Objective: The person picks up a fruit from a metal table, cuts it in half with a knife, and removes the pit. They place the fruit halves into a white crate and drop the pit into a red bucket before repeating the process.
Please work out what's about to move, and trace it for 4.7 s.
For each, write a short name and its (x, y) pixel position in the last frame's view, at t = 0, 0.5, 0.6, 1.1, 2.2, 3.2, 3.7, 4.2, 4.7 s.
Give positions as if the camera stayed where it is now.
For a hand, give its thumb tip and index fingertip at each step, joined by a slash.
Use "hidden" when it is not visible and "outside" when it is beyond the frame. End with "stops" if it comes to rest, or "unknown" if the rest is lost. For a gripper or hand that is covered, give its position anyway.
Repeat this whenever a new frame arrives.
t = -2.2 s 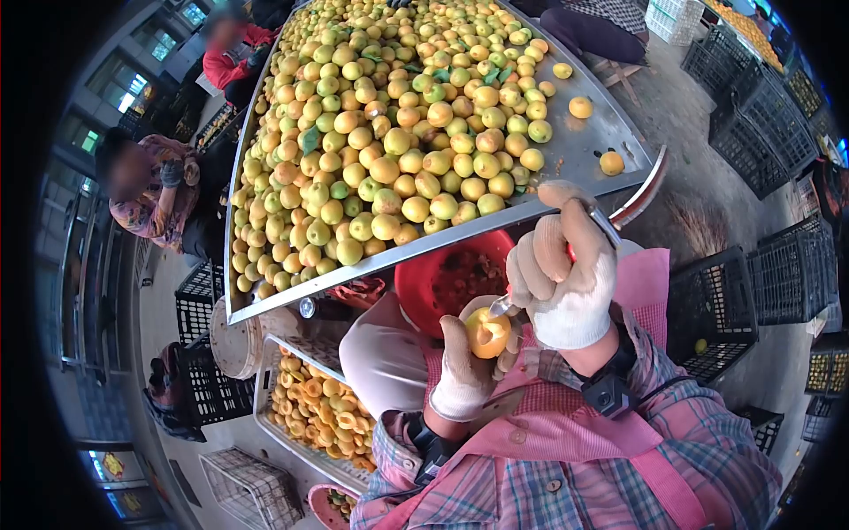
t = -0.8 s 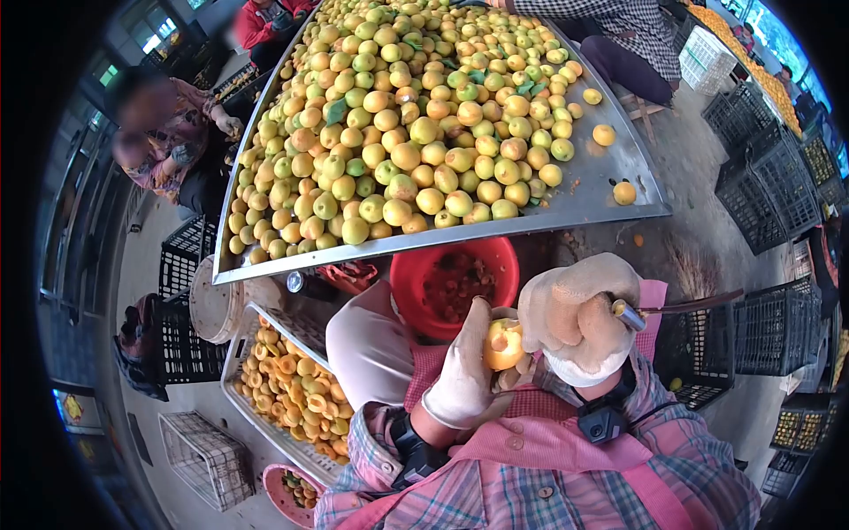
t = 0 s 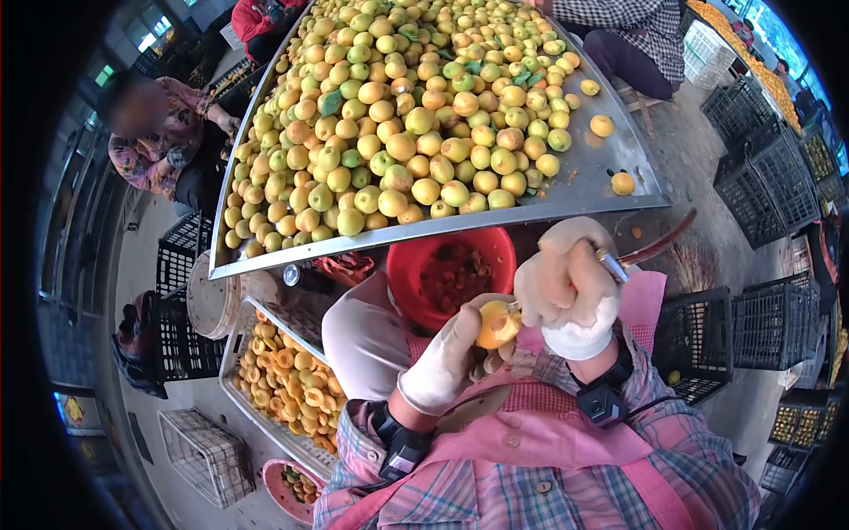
red-handled curved knife with pitting scoop: (597, 262) (563, 303) (552, 316) (568, 287) (588, 300) (445, 306) (458, 300) (506, 290) (525, 265)
cut yellow apricot half: (495, 325) (492, 341) (492, 350) (495, 340) (481, 330) (327, 384) (296, 393) hidden hidden
left hand: (477, 308)/(517, 312) (499, 368)/(495, 308) (494, 378)/(490, 311) (503, 371)/(504, 317) (451, 300)/(499, 316) (392, 308)/(405, 298) (293, 402)/(308, 395) (288, 412)/(286, 409) (311, 273)/(320, 270)
right hand: (564, 247)/(539, 252) (497, 317)/(490, 315) (491, 341)/(481, 334) (516, 306)/(514, 319) (547, 287)/(531, 323) (422, 318)/(414, 296) (442, 303)/(435, 297) (485, 284)/(485, 293) (506, 259)/(499, 258)

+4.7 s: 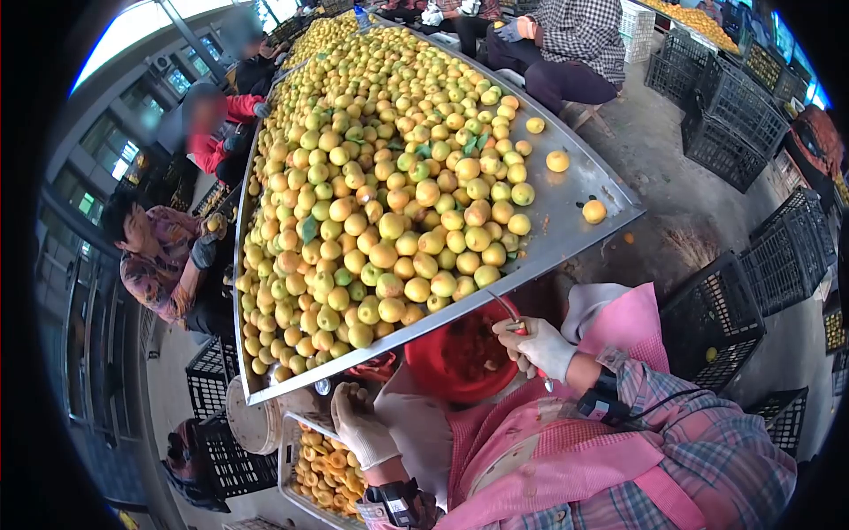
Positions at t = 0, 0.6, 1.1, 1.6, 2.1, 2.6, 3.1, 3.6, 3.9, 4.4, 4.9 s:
red-handled curved knife with pitting scoop: (521, 331) (516, 201) (486, 178) (472, 160) (515, 262) (596, 310) (566, 329) (531, 347) (547, 342) (558, 369) (557, 366)
yellow-orange apricot with a blemish: hidden hidden hidden (459, 162) (486, 274) (570, 312) (532, 335) (498, 360) (478, 370) (493, 382) (494, 389)
left hand: (339, 392)/(346, 387) (405, 354)/(414, 350) (414, 350)/(423, 346) (417, 350)/(426, 346) (453, 344)/(450, 321) (580, 333)/(554, 289) (553, 351)/(538, 314) (506, 374)/(491, 346) (487, 387)/(468, 350) (505, 406)/(486, 358) (506, 420)/(490, 364)
right hand: (502, 334)/(497, 333) (510, 207)/(513, 195) (480, 182)/(483, 174) (457, 172)/(455, 151) (500, 273)/(476, 265) (580, 311)/(556, 314) (552, 332)/(529, 329) (512, 356)/(498, 343) (531, 355)/(535, 339) (549, 384)/(558, 367) (550, 382)/(557, 370)

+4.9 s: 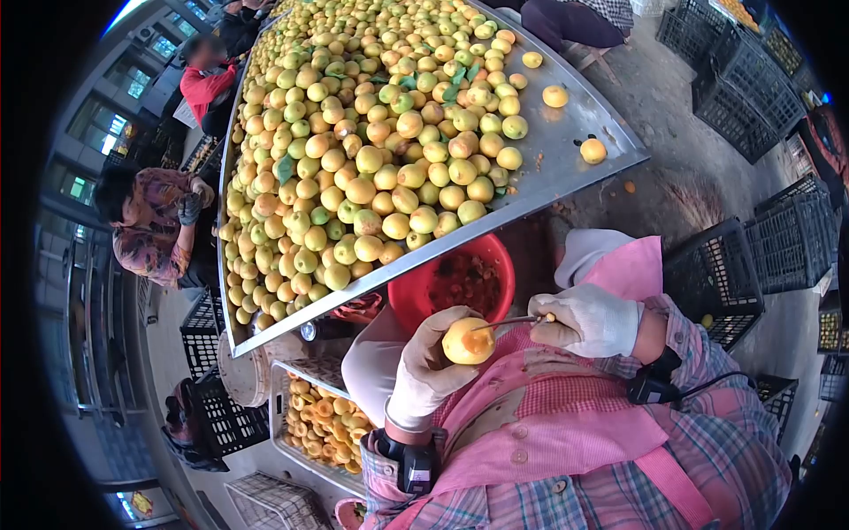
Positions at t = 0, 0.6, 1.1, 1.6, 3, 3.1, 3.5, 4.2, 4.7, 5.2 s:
red-handled curved knife with pitting scoop: (541, 318) (538, 325) (534, 328) (527, 323) (477, 339) (477, 336) (492, 334) (480, 343) (369, 385) (254, 409)
yellow-orange apricot with a blemish: (468, 341) (473, 340) (472, 332) (463, 326) (413, 312) (415, 310) (428, 308) (413, 313) (314, 365) (240, 404)
left hand: (480, 377)/(465, 311) (481, 376)/(468, 311) (486, 364)/(462, 305) (484, 351)/(446, 302) (438, 323)/(395, 297) (437, 321)/(393, 297) (408, 317)/(407, 289) (411, 329)/(404, 294) (321, 381)/(302, 354) (245, 406)/(232, 403)
right hand: (531, 336)/(542, 322) (530, 341)/(533, 333) (524, 340)/(530, 347) (518, 334)/(525, 341) (462, 318)/(470, 361) (464, 316)/(472, 359) (475, 316)/(484, 355) (463, 322)/(470, 362) (350, 369)/(373, 406) (240, 397)/(253, 418)

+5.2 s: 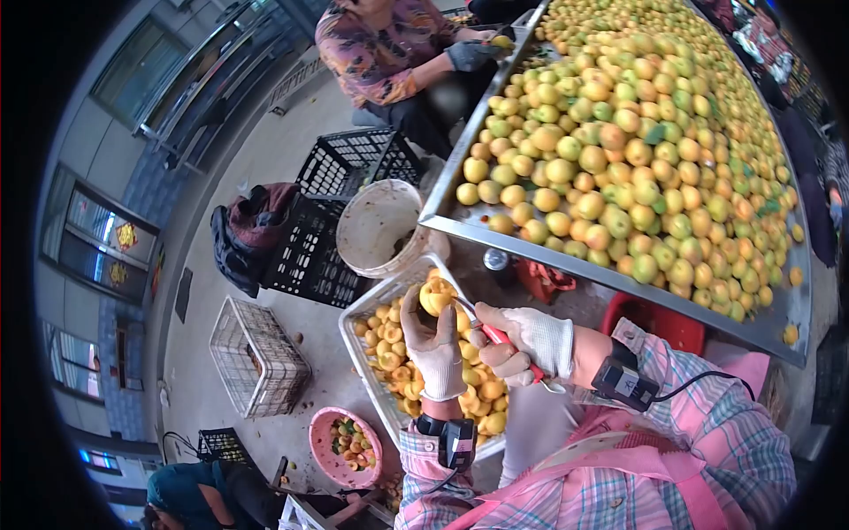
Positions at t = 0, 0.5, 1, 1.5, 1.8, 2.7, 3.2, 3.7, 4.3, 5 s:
red-handled curved knife with pitting scoop: (494, 333) (368, 215) (369, 241) (399, 241) (411, 257) (450, 276) (570, 309) (705, 380) (756, 419) (781, 429)
yellow-orange apricot with a blemish: (436, 297) (356, 236) (347, 243) (357, 256) (372, 262) (401, 279) (514, 292) (679, 330) (758, 380) (799, 399)
left hand: (448, 306)/(420, 286) (362, 238)/(344, 230) (339, 245)/(343, 237) (343, 257)/(357, 253) (353, 262)/(373, 255) (379, 275)/(403, 267) (486, 293)/(514, 277) (664, 331)/(672, 316) (761, 389)/(757, 361) (799, 408)/(798, 388)
right hand: (481, 303)/(479, 342) (361, 205)/(362, 222) (354, 243)/(366, 249) (386, 247)/(399, 254) (399, 263)/(408, 258) (444, 288)/(458, 278) (561, 325)/(571, 323) (707, 366)/(695, 386) (758, 413)/(744, 430) (779, 431)/(769, 436)

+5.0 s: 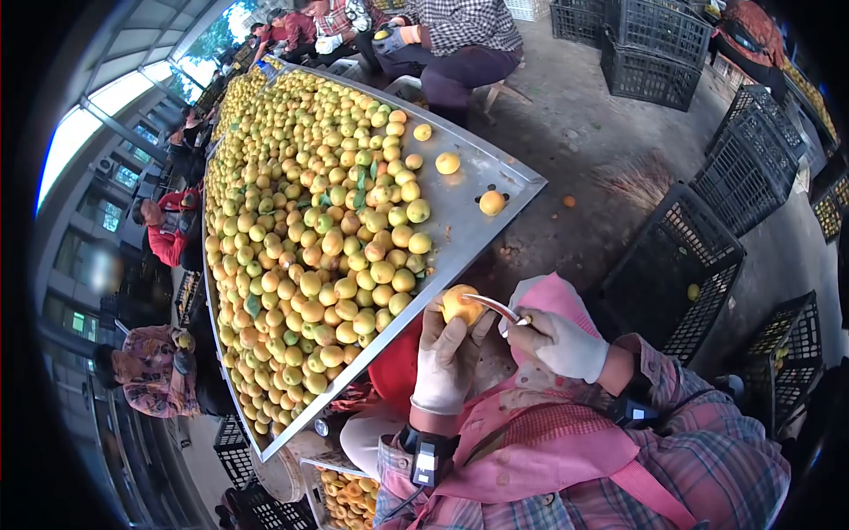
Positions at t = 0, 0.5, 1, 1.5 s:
red-handled curved knife with pitting scoop: (517, 319) (571, 297) (594, 279) (597, 271)
yellow-orange apricot with a blemish: (462, 306) (522, 272) (551, 255) (552, 257)
left hand: (457, 323)/(459, 292) (530, 291)/(511, 261) (553, 263)/(541, 245) (552, 266)/(547, 247)
right hand: (508, 333)/(507, 346) (561, 309)/(561, 302) (587, 284)/(590, 286) (589, 278)/(592, 280)

